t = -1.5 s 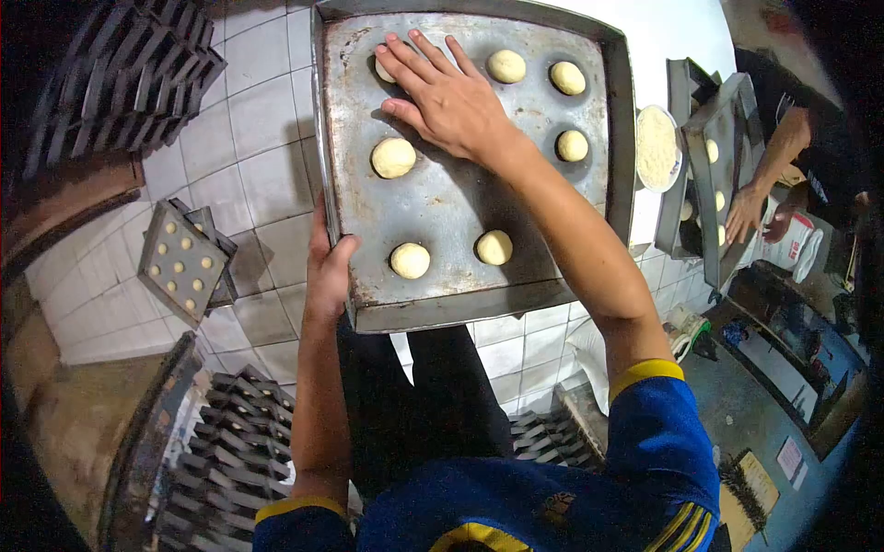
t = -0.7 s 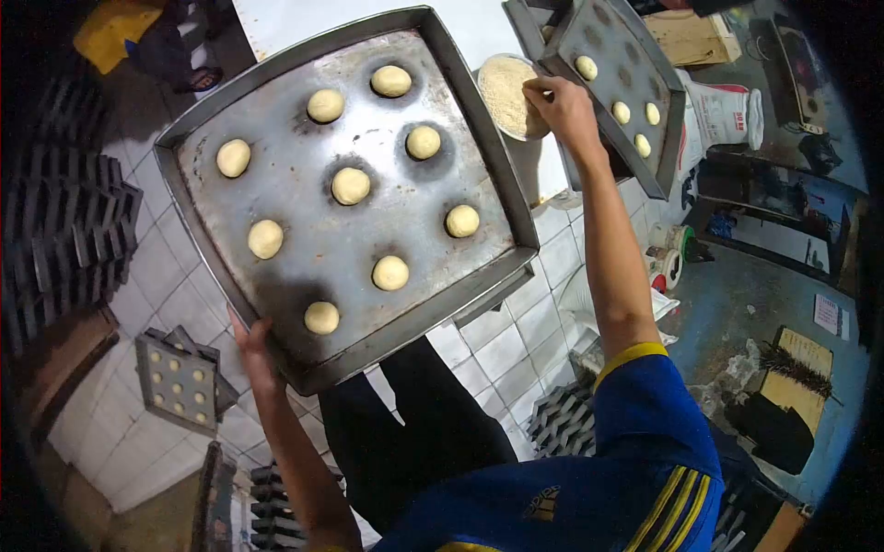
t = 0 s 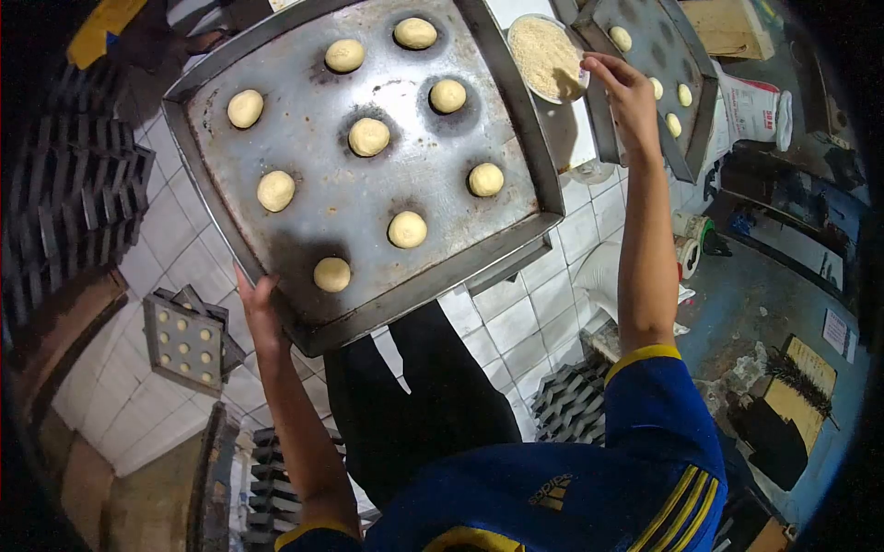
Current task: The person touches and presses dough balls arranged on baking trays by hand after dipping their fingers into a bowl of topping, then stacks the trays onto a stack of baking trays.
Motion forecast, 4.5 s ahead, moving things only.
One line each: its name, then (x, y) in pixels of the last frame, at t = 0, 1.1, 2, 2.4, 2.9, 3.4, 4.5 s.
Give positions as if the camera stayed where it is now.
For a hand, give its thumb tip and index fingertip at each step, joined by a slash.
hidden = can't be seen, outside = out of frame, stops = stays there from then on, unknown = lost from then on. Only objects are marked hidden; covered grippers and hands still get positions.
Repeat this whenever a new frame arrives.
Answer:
metal baking tray with nine dough balls: (367, 144) (355, 140) (364, 148) (230, 321) (161, 371) (175, 357) (183, 361)
left hand: (274, 276)/(257, 244) (265, 276)/(266, 272) (274, 300)/(271, 270) (262, 436)/(256, 417) (212, 406)/(212, 403) (218, 382)/(218, 381) unknown
right hand: (589, 63)/(587, 61) (478, 225)/(511, 174) (557, 183)/(581, 142) (664, 193)/(648, 147) (156, 297)/(171, 272) (149, 306)/(160, 294) (234, 369)/(246, 353)

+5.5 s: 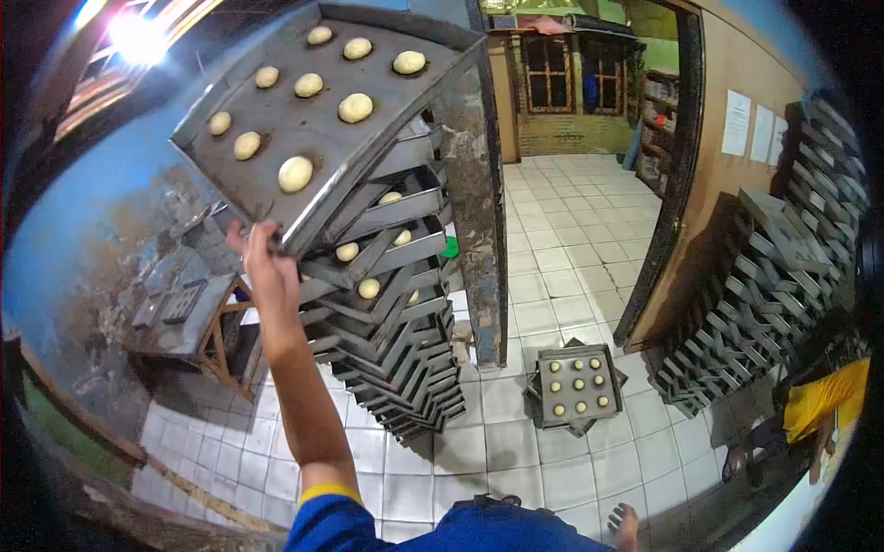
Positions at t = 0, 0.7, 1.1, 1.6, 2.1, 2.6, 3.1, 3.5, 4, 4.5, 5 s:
metal baking tray with nine dough balls: (315, 99) (663, 324) (713, 534) outside outside outside stops
left hand: (268, 229)/(253, 215) (474, 394)/(482, 383) (641, 504)/(639, 503) (675, 540)/(684, 531) (706, 525)/(687, 529) (699, 521)/(684, 534) (705, 522)/(687, 530) (708, 525)/(689, 528) (708, 526)/(688, 529) (700, 524)/(683, 529) (699, 525)/(680, 529)
right hand: (627, 503)/(620, 502) (758, 529)/(744, 496) outside outside unknown

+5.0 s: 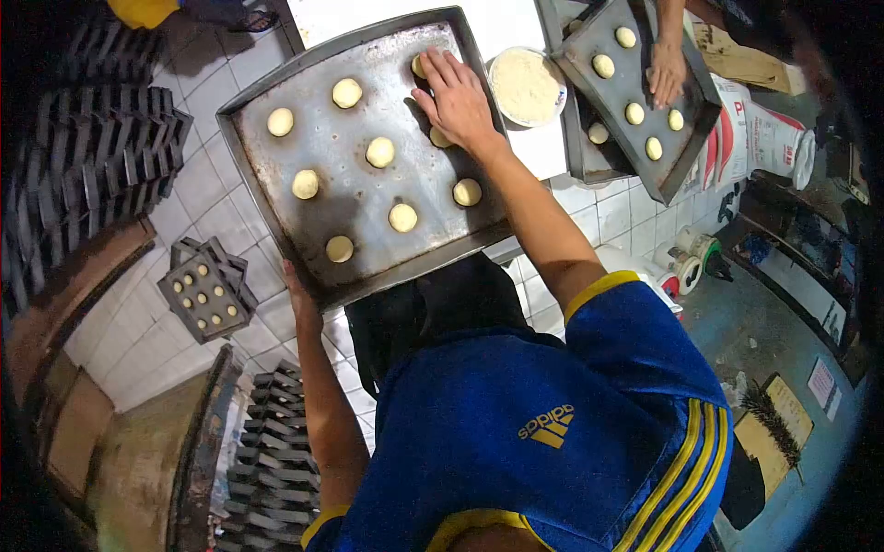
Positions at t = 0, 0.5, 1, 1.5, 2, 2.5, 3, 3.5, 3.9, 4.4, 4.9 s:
right hand: (415, 92)/(425, 57) (522, 69)/(532, 59) (517, 63)/(519, 61) (338, 94)/(339, 87) (347, 123)/(335, 95) (531, 79)/(537, 70) (532, 86)/(538, 82) (293, 119)/(295, 107) (275, 130)/(264, 127) (268, 155)/(249, 135) (268, 161)/(248, 138)

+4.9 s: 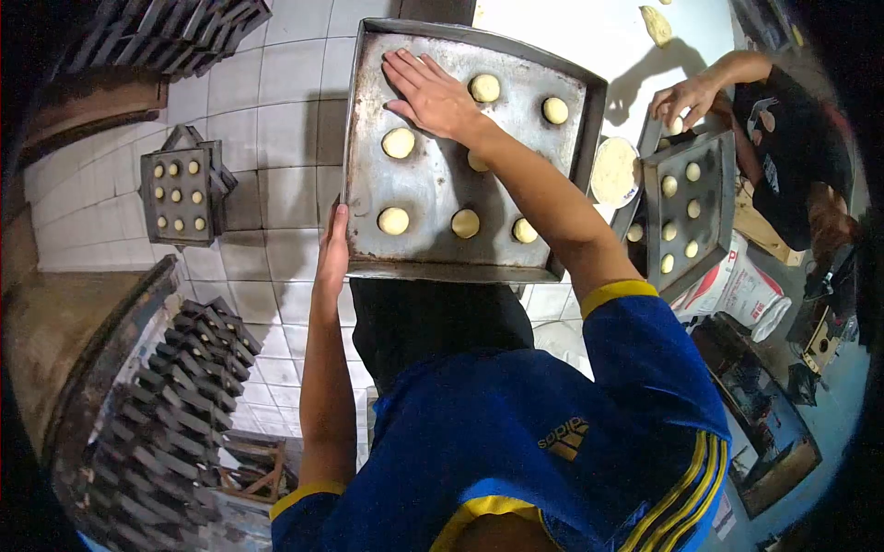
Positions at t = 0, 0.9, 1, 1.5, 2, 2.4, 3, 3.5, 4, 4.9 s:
left hand: (341, 205)/(341, 207) (340, 196)/(347, 188) stops
right hand: (392, 98)/(386, 63) (618, 186)/(622, 184) (619, 187)/(624, 185) (627, 199)/(626, 196) (632, 190)/(631, 185) (583, 183)/(583, 175) (543, 181)/(547, 171) (514, 192)/(544, 159) (559, 184)/(578, 159) (574, 186)/(573, 179)

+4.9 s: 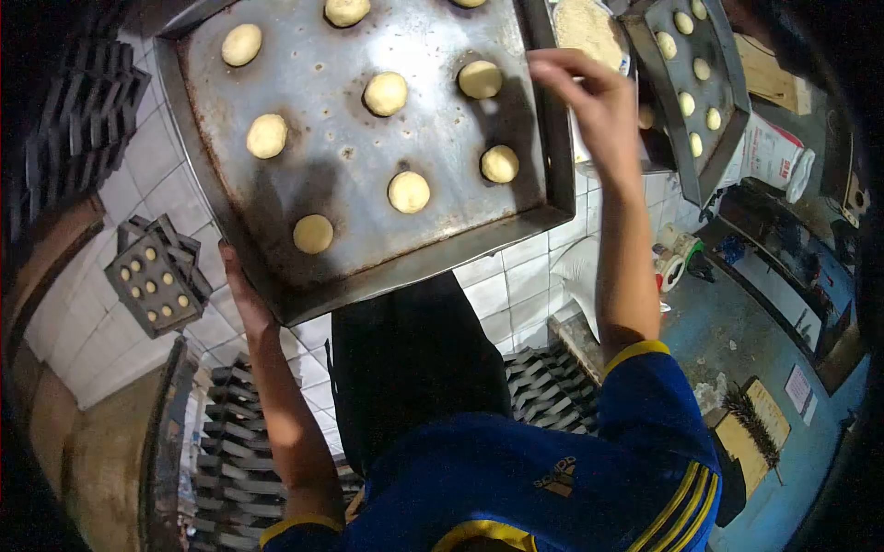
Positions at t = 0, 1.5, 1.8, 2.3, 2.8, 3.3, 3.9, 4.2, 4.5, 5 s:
metal baking tray with nine dough balls: (383, 103) (382, 103) (382, 102) (382, 102) (384, 102) (376, 101) (365, 106) (368, 106) (365, 108) (379, 102)
right hand: (538, 70)/(533, 62) (606, 53)/(615, 46) (611, 41)/(610, 32) (410, 103)/(395, 87) (409, 81)/(407, 68) (300, 164)/(294, 150) (260, 162)/(249, 144) (258, 198)/(232, 146) (312, 121)/(305, 64) (604, 72)/(611, 67)

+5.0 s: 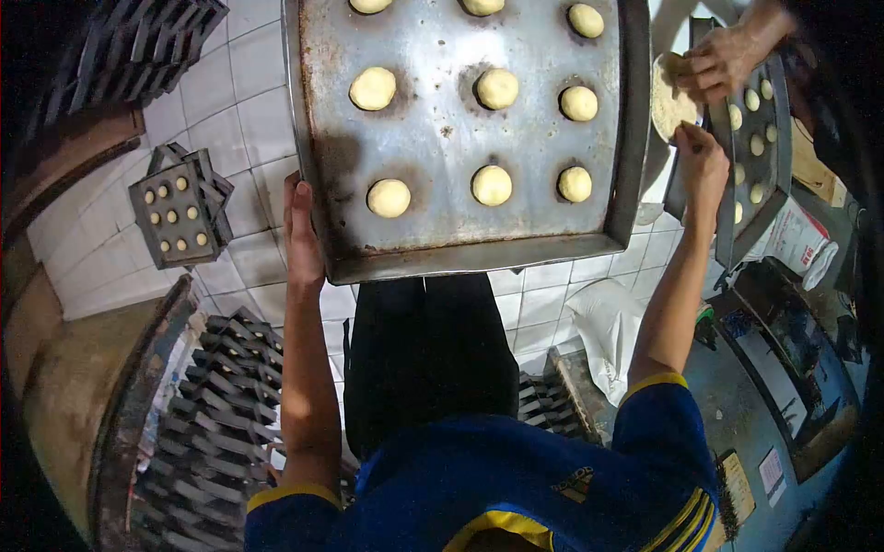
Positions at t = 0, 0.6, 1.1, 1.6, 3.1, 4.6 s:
left hand: (297, 186)/(299, 170) (290, 189)/(315, 170) (293, 187)/(312, 168) (301, 177)/(303, 163) (300, 179)/(308, 167) (294, 179)/(317, 171)
right hand: (683, 128)/(688, 125) (702, 118)/(699, 112) (695, 111)/(694, 107) (572, 158)/(568, 145) (724, 105)/(727, 102) (509, 201)/(500, 184)

